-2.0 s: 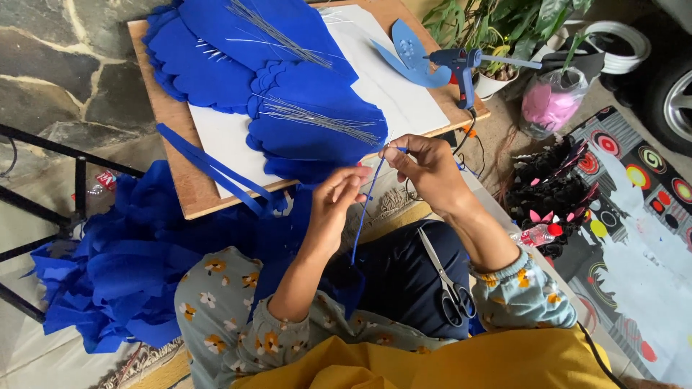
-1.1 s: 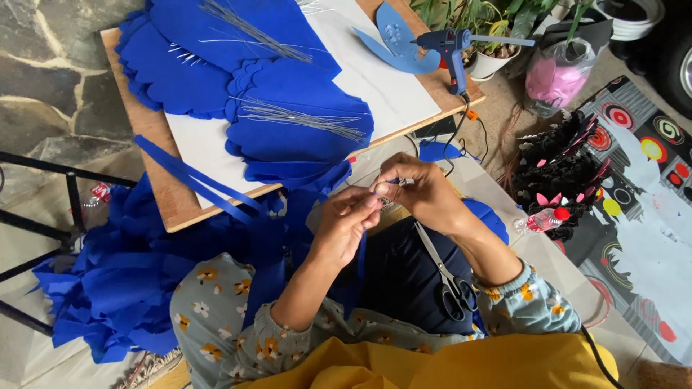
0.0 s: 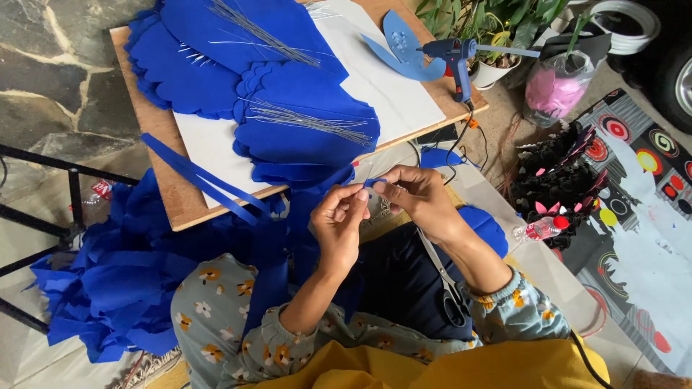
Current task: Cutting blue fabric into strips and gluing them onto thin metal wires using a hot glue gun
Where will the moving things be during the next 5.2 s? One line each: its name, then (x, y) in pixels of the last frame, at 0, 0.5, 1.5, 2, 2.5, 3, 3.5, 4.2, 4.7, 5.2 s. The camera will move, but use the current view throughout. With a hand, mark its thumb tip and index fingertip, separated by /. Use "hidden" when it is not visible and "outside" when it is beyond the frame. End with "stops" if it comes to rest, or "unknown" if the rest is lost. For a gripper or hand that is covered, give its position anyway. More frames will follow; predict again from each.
thin wire wrapped in blue fabric: (359, 205) (354, 201) (357, 195) (356, 191) (356, 193) (344, 210) (341, 215) (344, 212) stops
blue hot glue gun: (454, 54) (454, 54) (454, 54) (454, 54) (474, 44) (463, 122) (437, 190) (419, 195) stops
left hand: (367, 192)/(365, 183) (357, 189)/(357, 182) (362, 191)/(359, 176) (360, 190)/(361, 176) (358, 190)/(359, 180) (344, 196)/(345, 182) (340, 197)/(341, 181) (346, 198)/(347, 183) stops
right hand: (377, 185)/(375, 187) (366, 180)/(362, 177) (373, 176)/(368, 176) (454, 99)/(474, 85) (461, 63)/(461, 70) (461, 147)/(451, 157) (423, 212)/(429, 202) (413, 210)/(422, 207) (414, 206)/(427, 208) (413, 205)/(431, 206)

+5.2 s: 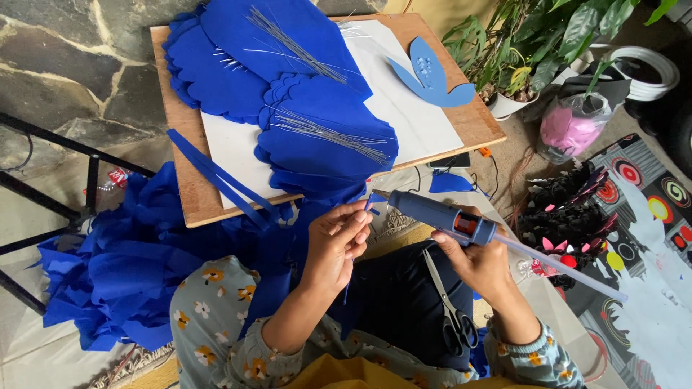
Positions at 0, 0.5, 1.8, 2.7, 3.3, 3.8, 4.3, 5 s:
thin wire wrapped in blue fabric: (359, 227) (361, 228) (362, 227) (362, 228) (363, 227) (363, 227) (370, 244) (368, 246)
blue hot glue gun: (444, 218) (451, 219) (447, 221) (446, 223) (443, 226) (444, 226) (470, 191) (453, 224)
left hand: (363, 215)/(366, 202) (363, 215)/(367, 201) (367, 216)/(370, 203) (367, 215)/(369, 202) (367, 215)/(369, 202) (367, 216)/(371, 203) (375, 224)/(380, 211) (372, 224)/(381, 213)
right hand: (427, 228)/(445, 231) (437, 232)/(449, 225) (430, 234)/(447, 237) (430, 231)/(446, 234) (431, 237)/(444, 224) (431, 237)/(446, 221) (460, 195)/(438, 212) (449, 228)/(459, 207)

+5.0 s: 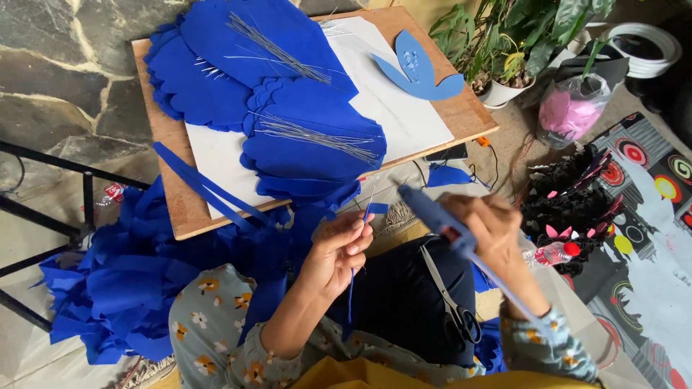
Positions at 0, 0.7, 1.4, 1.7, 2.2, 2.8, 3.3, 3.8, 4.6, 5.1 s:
thin wire wrapped in blue fabric: (359, 246) (353, 227) (350, 222) (352, 219) (356, 220) (355, 221) (352, 219) (355, 220) (360, 234) (357, 228)
blue hot glue gun: (441, 220) (458, 74) (461, 79) stops
left hand: (361, 224)/(370, 212) (353, 217)/(359, 206) (353, 211)/(356, 201) (355, 211)/(357, 202) (359, 216)/(361, 207) (361, 217)/(360, 213) (354, 213)/(352, 211) (353, 210)/(360, 215) (365, 214)/(371, 212) (362, 214)/(361, 214)
right hand: (440, 222)/(449, 200) (447, 83)/(454, 98) (484, 130)/(482, 122) (384, 204)/(374, 187) (370, 200)/(368, 207) (370, 201)/(366, 211) (369, 201)/(364, 214) (371, 204)/(365, 212) (374, 200)/(377, 205) (378, 197)/(373, 205)

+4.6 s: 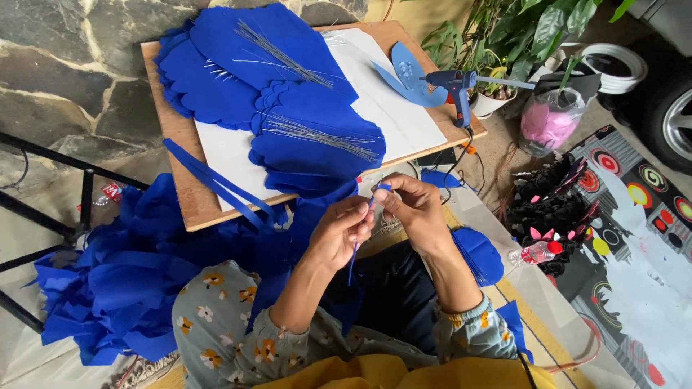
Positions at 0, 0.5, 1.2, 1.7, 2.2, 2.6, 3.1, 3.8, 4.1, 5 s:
thin wire wrapped in blue fabric: (361, 225) (358, 219) (357, 207) (359, 221) (356, 211) (354, 210) (362, 213) (357, 208) stops
left hand: (365, 207)/(371, 205) (362, 206)/(362, 207) (354, 198)/(362, 206) (365, 207)/(368, 203) (361, 205)/(359, 202) (354, 199)/(359, 201) (365, 205)/(367, 199) (365, 201)/(362, 189) (366, 203)/(363, 192) (357, 198)/(359, 192)
right hand: (375, 191)/(378, 196) (378, 188)/(374, 196) (367, 187)/(365, 193) (372, 194)/(370, 192) (371, 190)/(364, 185) (364, 190)/(357, 189) (372, 189)/(367, 187) (370, 195)/(370, 174) (375, 190)/(368, 182) (367, 189)/(365, 195)

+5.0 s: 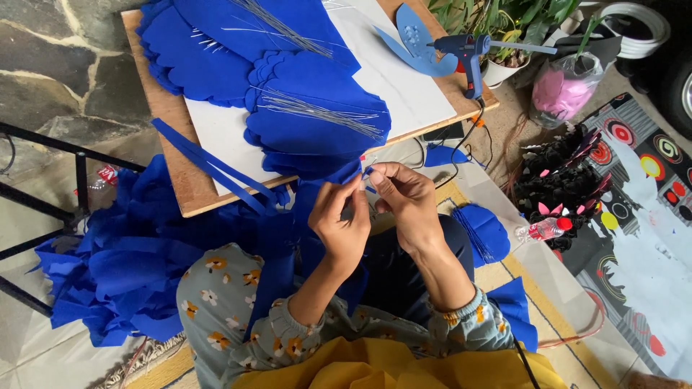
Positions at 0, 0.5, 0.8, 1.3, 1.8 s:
thin wire wrapped in blue fabric: (360, 192) (369, 208) (363, 202) (357, 191) (352, 188)

